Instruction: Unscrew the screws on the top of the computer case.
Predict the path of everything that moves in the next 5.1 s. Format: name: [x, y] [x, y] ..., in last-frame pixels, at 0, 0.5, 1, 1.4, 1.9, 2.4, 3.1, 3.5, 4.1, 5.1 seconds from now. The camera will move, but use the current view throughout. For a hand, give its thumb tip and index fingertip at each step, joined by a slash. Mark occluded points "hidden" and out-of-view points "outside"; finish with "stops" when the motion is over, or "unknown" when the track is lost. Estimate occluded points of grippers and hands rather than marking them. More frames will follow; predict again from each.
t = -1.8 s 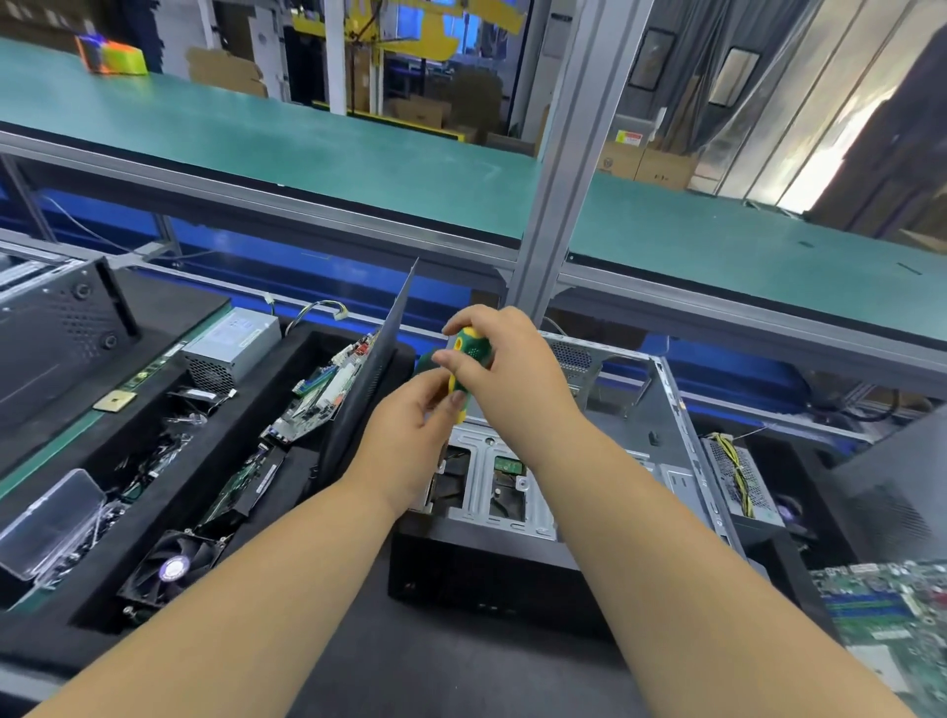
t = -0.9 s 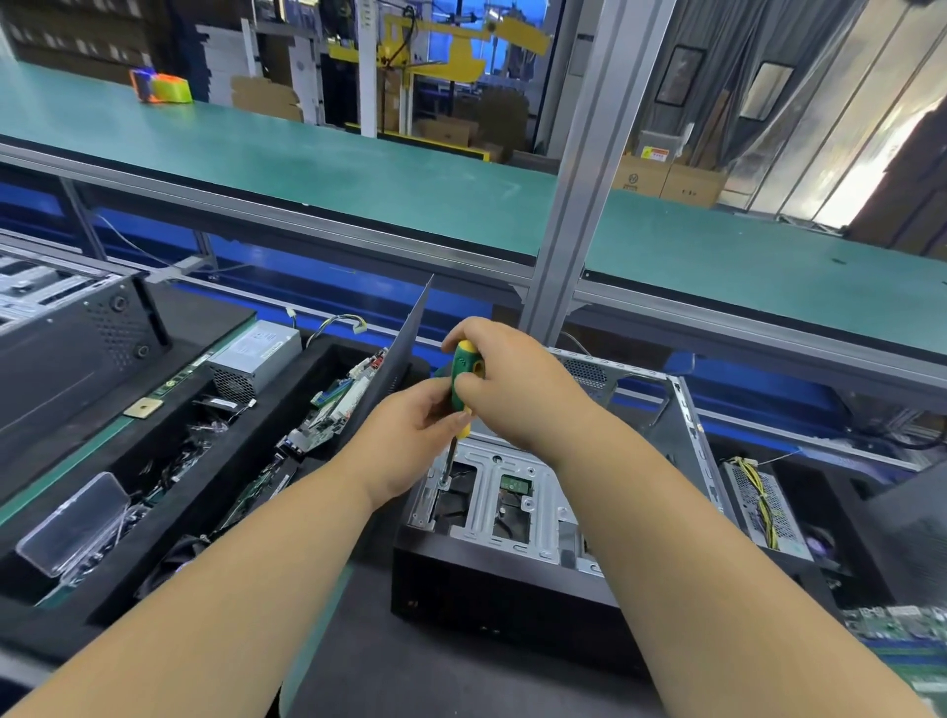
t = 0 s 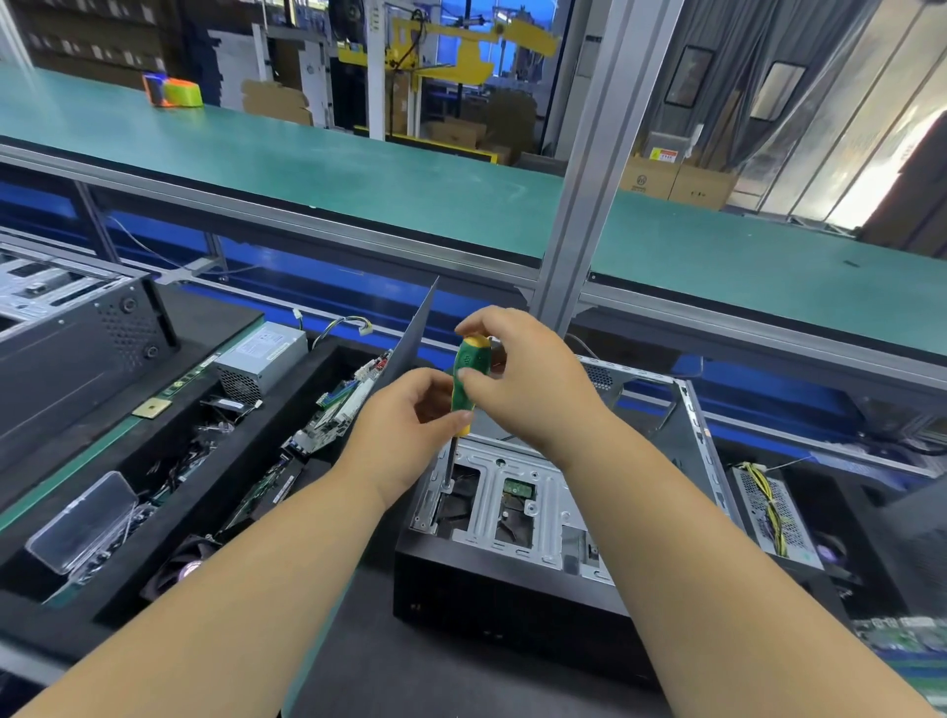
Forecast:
left hand: [470, 415]/[467, 389] [466, 418]/[481, 392] [480, 418]/[467, 397] [467, 415]/[475, 390] [475, 421]/[466, 405] [472, 422]/[474, 399] [468, 427]/[477, 401] [485, 437]/[472, 411] [460, 425]/[465, 413] [468, 424]/[477, 407]
right hand: [465, 370]/[452, 335] [456, 367]/[452, 341] [452, 370]/[447, 340] [495, 373]/[459, 335] [460, 370]/[454, 336] [451, 370]/[466, 343] [473, 377]/[461, 350] [451, 384]/[450, 334] [444, 382]/[436, 332] [445, 374]/[470, 338]

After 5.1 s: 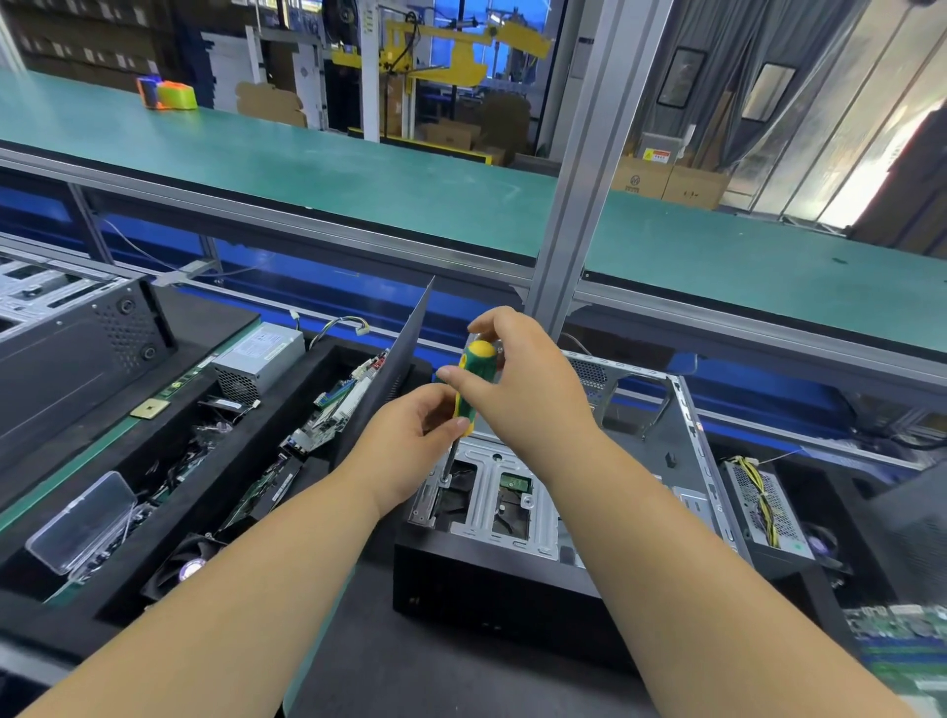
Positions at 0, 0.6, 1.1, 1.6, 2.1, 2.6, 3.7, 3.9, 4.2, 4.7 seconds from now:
green and yellow screwdriver: [466, 398] [463, 402] [460, 401] [462, 399] [458, 396] [460, 399] [466, 400] [472, 397] [503, 396] [784, 407]
left hand: [465, 418]/[474, 402] [460, 417]/[476, 391] [470, 424]/[462, 403] [461, 418]/[469, 395] [463, 416]/[470, 409] [467, 422]/[456, 408] [458, 478]/[454, 442] [454, 485]/[456, 459] [465, 472]/[459, 459] [561, 453]/[569, 457]
right hand: [441, 369]/[466, 334] [458, 373]/[461, 334] [446, 376]/[467, 340] [452, 375]/[458, 341] [459, 371]/[460, 330] [445, 375]/[453, 335] [452, 386]/[468, 376] [460, 379]/[480, 373] [488, 370]/[505, 364] [685, 369]/[701, 367]

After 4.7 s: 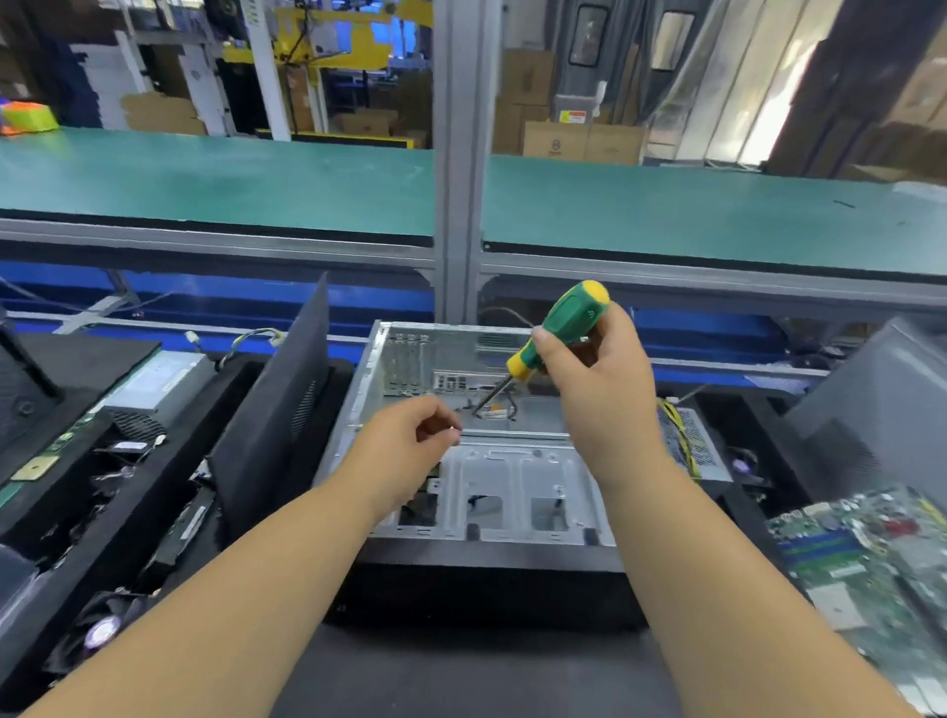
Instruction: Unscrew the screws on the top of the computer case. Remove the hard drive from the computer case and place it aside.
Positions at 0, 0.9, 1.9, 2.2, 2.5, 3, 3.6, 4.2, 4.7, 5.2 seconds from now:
green and yellow screwdriver: [536, 352] [944, 404] [603, 397] [732, 470] [699, 544] [680, 566] [683, 575] stops
hard drive with green circuit board: [420, 503] [420, 503] [420, 503] [420, 503] [420, 503] [420, 503] [420, 503] [420, 503] [403, 485] [417, 473]
left hand: [455, 432]/[461, 433] [744, 476]/[748, 464] [553, 399]/[568, 401] [652, 448]/[665, 443] [693, 484]/[706, 483] [646, 462]/[664, 463] [456, 410]/[467, 401] [366, 484]/[383, 414] [363, 486]/[388, 409] [367, 475]/[385, 401]
right hand: [538, 326]/[553, 321] [874, 400]/[894, 402] [579, 408]/[599, 393] [699, 474]/[719, 462] [675, 559]/[690, 541] [660, 563]/[670, 548] [572, 366]/[572, 370] [413, 497]/[411, 419] [418, 476]/[406, 418] [412, 421]/[425, 427]

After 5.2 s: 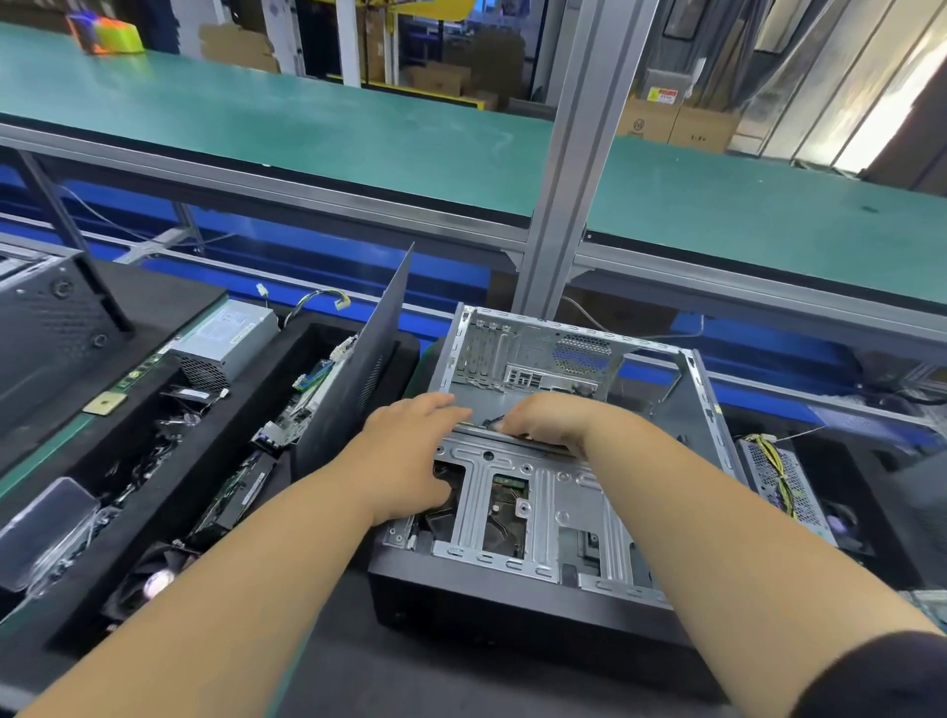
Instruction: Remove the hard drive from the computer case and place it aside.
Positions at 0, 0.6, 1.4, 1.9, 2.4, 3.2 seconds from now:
hard drive with green circuit board: [496, 486] [504, 412] [566, 359] [757, 409] outside [833, 603]
left hand: [448, 482]/[473, 402] [462, 416]/[471, 376] [526, 345]/[514, 350] [689, 396]/[688, 391] [859, 481]/[815, 457] [814, 480]/[829, 467]
right hand: [494, 425]/[503, 431] [514, 389]/[521, 403] [610, 346]/[603, 354] [829, 380]/[776, 400] outside [851, 581]/[853, 567]

